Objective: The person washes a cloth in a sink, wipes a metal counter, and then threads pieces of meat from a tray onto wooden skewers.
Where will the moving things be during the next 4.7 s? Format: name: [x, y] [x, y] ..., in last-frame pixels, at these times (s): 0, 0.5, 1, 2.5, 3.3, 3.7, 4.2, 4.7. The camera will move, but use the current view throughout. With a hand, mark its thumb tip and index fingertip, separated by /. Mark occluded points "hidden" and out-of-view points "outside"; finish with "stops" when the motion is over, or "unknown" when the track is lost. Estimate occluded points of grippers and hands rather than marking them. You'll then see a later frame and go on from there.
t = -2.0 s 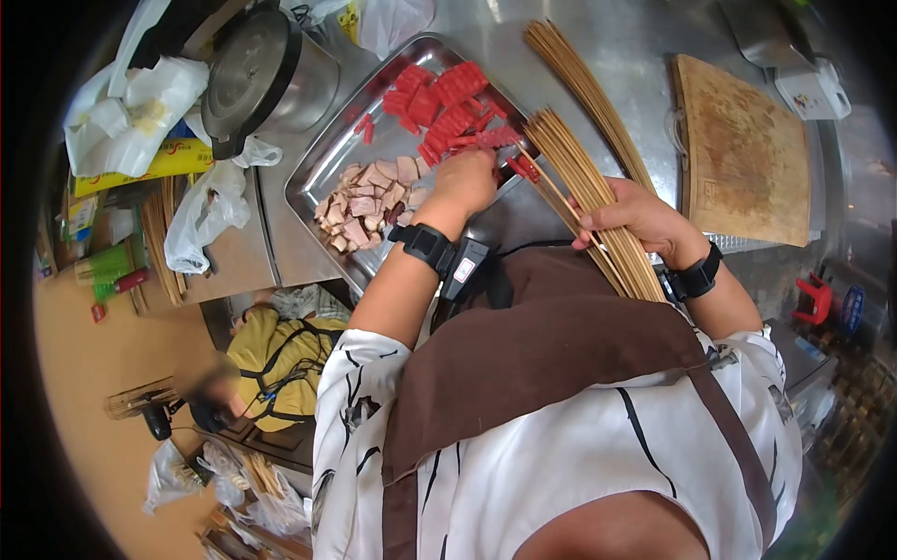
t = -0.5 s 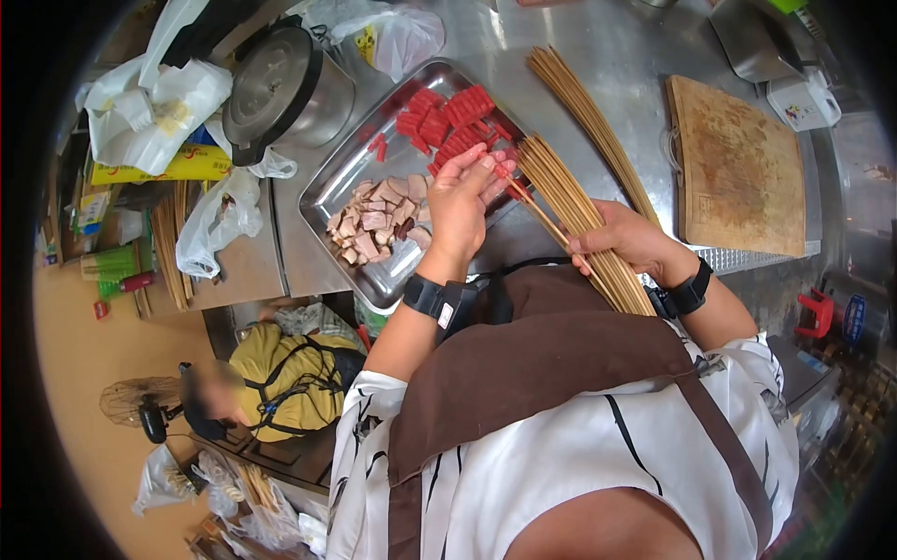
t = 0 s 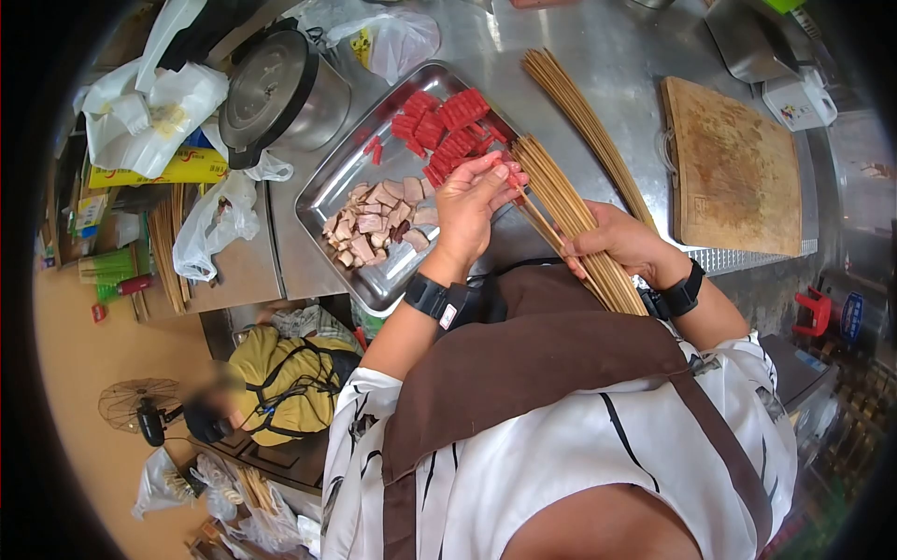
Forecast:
small red meat slice: hidden hidden hidden [492, 171] [475, 166] [487, 166] [500, 177] [502, 179]
left hand: [498, 168]/[499, 157] [500, 176]/[501, 165] [505, 161]/[498, 144] [488, 175]/[492, 165] [465, 162]/[464, 148] [471, 164]/[470, 148] [488, 173]/[485, 156] [489, 173]/[488, 157]

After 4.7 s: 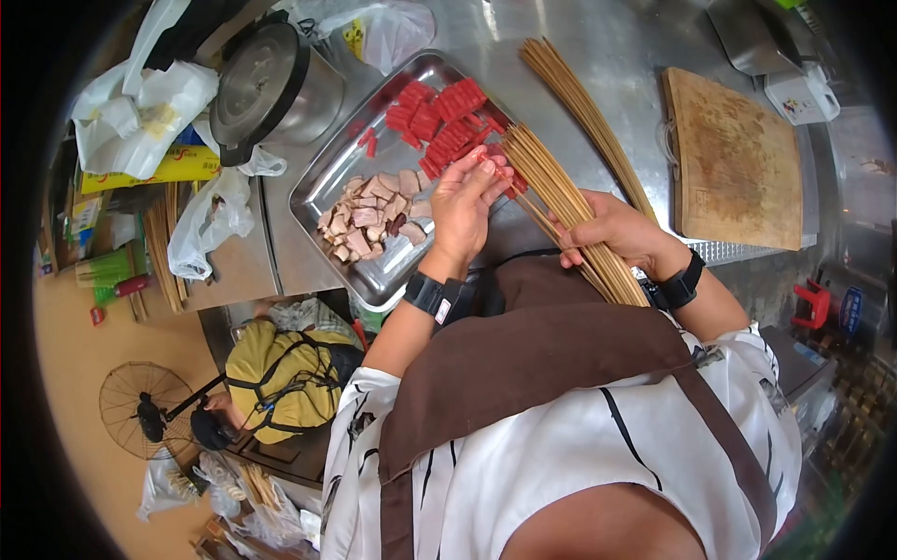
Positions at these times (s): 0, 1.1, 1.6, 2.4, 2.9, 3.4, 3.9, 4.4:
small red meat slice: hidden hidden hidden [455, 161] [477, 153] [478, 152] [486, 154] [501, 162]
left hand: [486, 166]/[485, 149] [505, 162]/[503, 153] [457, 184]/[457, 173] [457, 166]/[451, 150] [470, 156]/[474, 141] [466, 149]/[469, 134] [475, 147]/[476, 133] [486, 153]/[487, 142]

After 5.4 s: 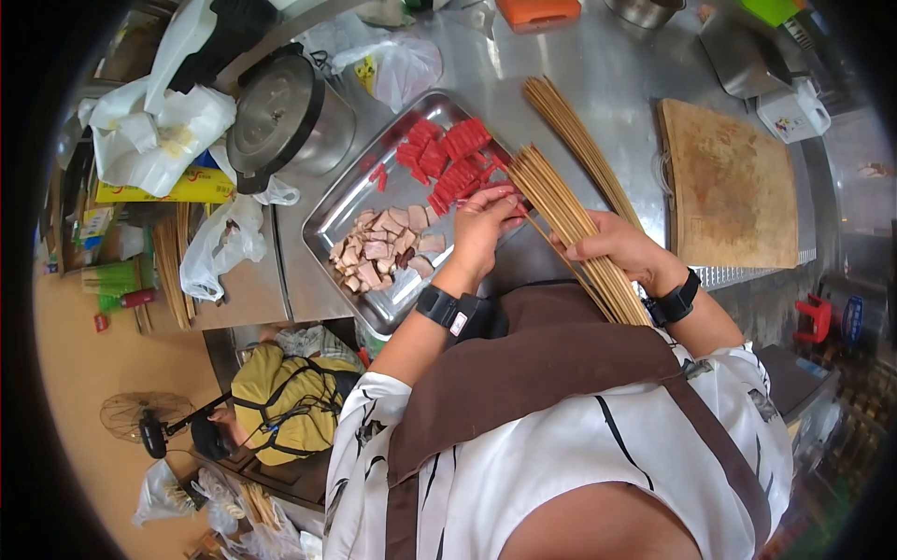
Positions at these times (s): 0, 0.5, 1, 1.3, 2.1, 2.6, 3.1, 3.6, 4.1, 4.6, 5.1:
bundle of wooden skewers: [579, 232] [580, 235] [589, 241] [589, 241] [591, 240] [586, 240] [576, 245] [572, 251] [575, 249] stops
small red meat slice: hidden hidden hidden hidden [458, 224] [452, 224] [480, 192] [480, 191] [488, 193] [501, 200] [496, 197]
left hand: [511, 197]/[510, 188] [517, 186]/[507, 174] [459, 232]/[455, 221] [478, 230]/[451, 212] [470, 225]/[453, 215] [451, 227]/[447, 218] [464, 197]/[468, 190] [470, 188]/[477, 173] [477, 186]/[479, 172] [490, 194]/[493, 182] [488, 192]/[491, 179]
right hand: [570, 252]/[554, 236] [569, 251]/[558, 237] [575, 253]/[568, 240] [575, 251]/[567, 241] [578, 249]/[572, 240] [575, 251]/[569, 241] [563, 263]/[555, 250] [561, 270]/[553, 261] [562, 272]/[553, 256] [565, 270]/[556, 253] [566, 265]/[555, 247]

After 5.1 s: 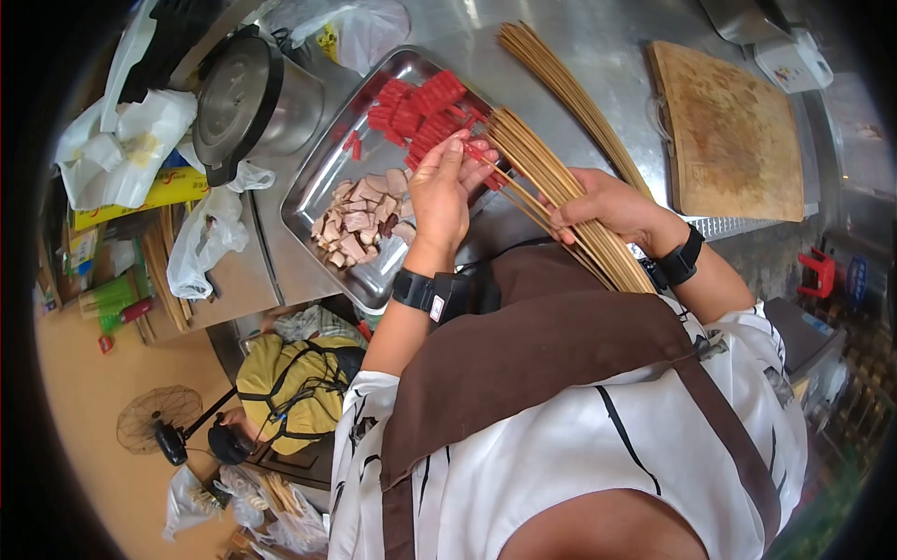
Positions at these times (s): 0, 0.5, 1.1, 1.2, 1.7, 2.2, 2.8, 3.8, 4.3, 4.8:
small red meat slice: [474, 151] [476, 153] [480, 156] [483, 155] [494, 163] [500, 178] hidden hidden hidden hidden
small red meat slice: hidden hidden hidden hidden hidden hidden [451, 194] [447, 145] stops
left hand: [464, 146]/[467, 132] [461, 144]/[467, 133] [470, 142]/[468, 127] [472, 145]/[472, 129] [482, 151]/[487, 137] [491, 166]/[492, 159] [435, 179]/[432, 170] [431, 141]/[438, 127] [434, 141]/[439, 126] [438, 137]/[440, 127]

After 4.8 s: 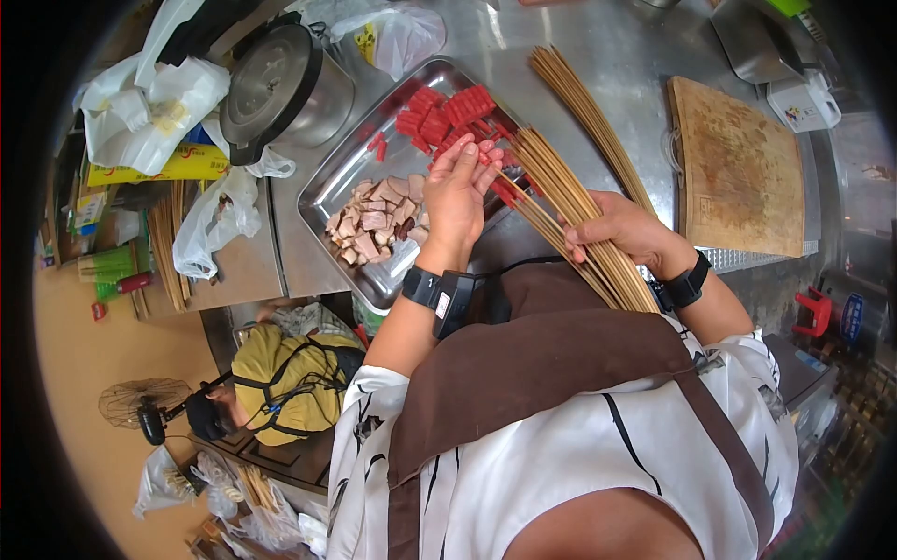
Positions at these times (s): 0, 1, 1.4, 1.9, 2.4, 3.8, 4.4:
small red meat slice: [484, 157] [510, 169] [502, 171] [514, 174] hidden hidden hidden
small red meat slice: hidden hidden hidden hidden [471, 204] [479, 157] [489, 162]
left hand: [470, 146]/[472, 137] [496, 157]/[500, 148] [500, 166]/[497, 155] [514, 155]/[506, 147] [467, 211]/[468, 197] [463, 151]/[472, 140] [475, 153]/[482, 147]

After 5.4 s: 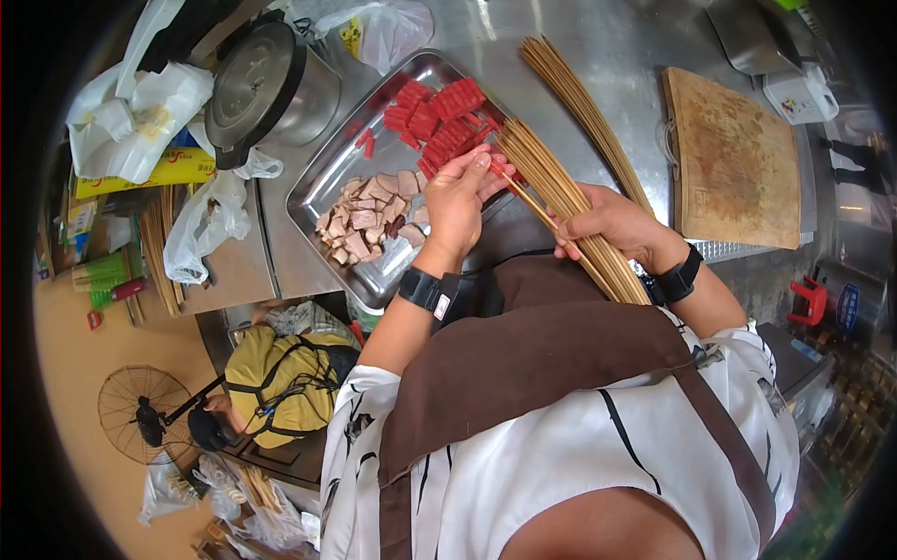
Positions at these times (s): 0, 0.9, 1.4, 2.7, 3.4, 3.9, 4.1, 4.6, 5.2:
small red meat slice: [496, 168] [513, 173] hidden hidden hidden hidden hidden hidden hidden
small red meat slice: hidden hidden hidden [461, 156] [467, 156] [484, 162] [487, 165] [491, 174] [512, 174]
left hand: [482, 157]/[489, 148] [457, 182]/[451, 176] [481, 181]/[483, 173] [445, 146]/[449, 132] [450, 144]/[452, 132] [466, 151]/[474, 140] [472, 154]/[479, 142] [478, 163]/[484, 154] [475, 164]/[469, 149]
right hand: [562, 232]/[551, 214] [571, 229]/[549, 204] [569, 230]/[550, 208] [553, 234]/[546, 220] [555, 226]/[550, 215] [556, 228]/[549, 216] [555, 229]/[550, 215] [563, 221]/[548, 208] [575, 219]/[561, 200]

